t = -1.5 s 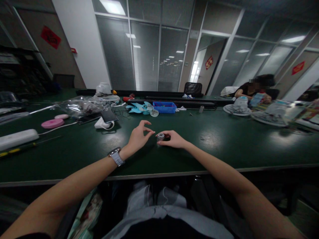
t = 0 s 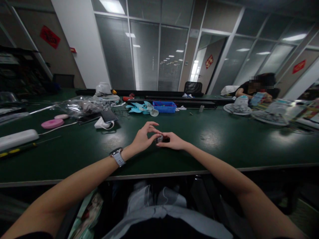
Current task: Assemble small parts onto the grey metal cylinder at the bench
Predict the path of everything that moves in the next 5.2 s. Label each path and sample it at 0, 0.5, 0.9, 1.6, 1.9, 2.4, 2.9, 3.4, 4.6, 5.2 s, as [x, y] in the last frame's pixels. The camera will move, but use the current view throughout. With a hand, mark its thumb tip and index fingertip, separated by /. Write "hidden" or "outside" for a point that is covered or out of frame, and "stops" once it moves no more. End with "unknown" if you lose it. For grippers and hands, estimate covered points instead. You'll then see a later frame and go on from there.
left hand: [159, 135]/[158, 126] [157, 132]/[159, 126] [160, 135]/[158, 127] [160, 134]/[158, 126] [159, 134]/[158, 126] [155, 127]/[151, 121] [151, 138]/[150, 131] [152, 133]/[152, 129] [160, 135]/[162, 129] [160, 135]/[160, 129]

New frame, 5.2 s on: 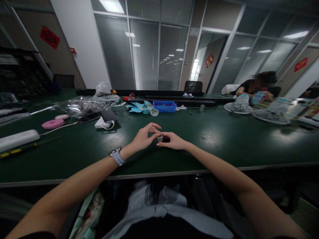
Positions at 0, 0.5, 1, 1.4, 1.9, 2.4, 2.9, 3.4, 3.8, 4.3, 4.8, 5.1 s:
left hand: [160, 134]/[160, 129] [161, 135]/[158, 131] [154, 130]/[150, 128] [150, 138]/[150, 136] [154, 131]/[154, 131] [159, 134]/[158, 134] [160, 135]/[158, 133] [162, 137]/[158, 133] [160, 133]/[157, 131] [153, 139]/[153, 138] [155, 131]/[154, 128] [159, 134]/[158, 132]

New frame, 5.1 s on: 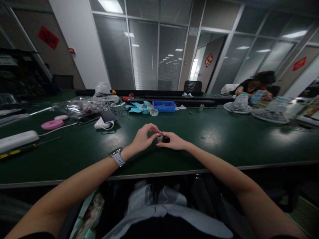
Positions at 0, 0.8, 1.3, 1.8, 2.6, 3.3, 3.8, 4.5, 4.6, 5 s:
left hand: [158, 134]/[158, 132] [161, 135]/[158, 130] [160, 134]/[158, 130] [161, 135]/[157, 130] [151, 137]/[151, 136] [153, 132]/[152, 129] [157, 133]/[156, 131] [159, 135]/[160, 131] [159, 135]/[160, 131] [160, 136]/[157, 127]

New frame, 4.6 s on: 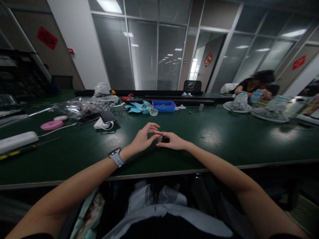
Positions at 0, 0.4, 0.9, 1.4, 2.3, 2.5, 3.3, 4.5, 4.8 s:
left hand: [158, 135]/[160, 130] [160, 136]/[156, 127] [160, 135]/[157, 128] [148, 136]/[150, 131] [158, 134]/[158, 128] [158, 134]/[158, 129] [158, 135]/[160, 129] [162, 137]/[156, 129] [161, 136]/[156, 129]

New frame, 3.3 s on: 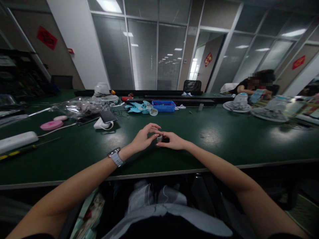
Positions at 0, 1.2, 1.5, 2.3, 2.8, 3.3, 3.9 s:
left hand: [158, 135]/[160, 128] [162, 137]/[156, 129] [161, 135]/[156, 129] [148, 137]/[149, 130] [157, 132]/[155, 126] [158, 135]/[159, 130] [158, 132]/[159, 129]

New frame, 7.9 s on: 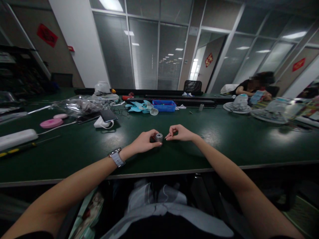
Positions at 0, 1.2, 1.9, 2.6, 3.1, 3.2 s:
right hand: [169, 141]/[173, 136] [161, 134]/[168, 136] [161, 134]/[166, 136] [159, 135]/[160, 129] stops

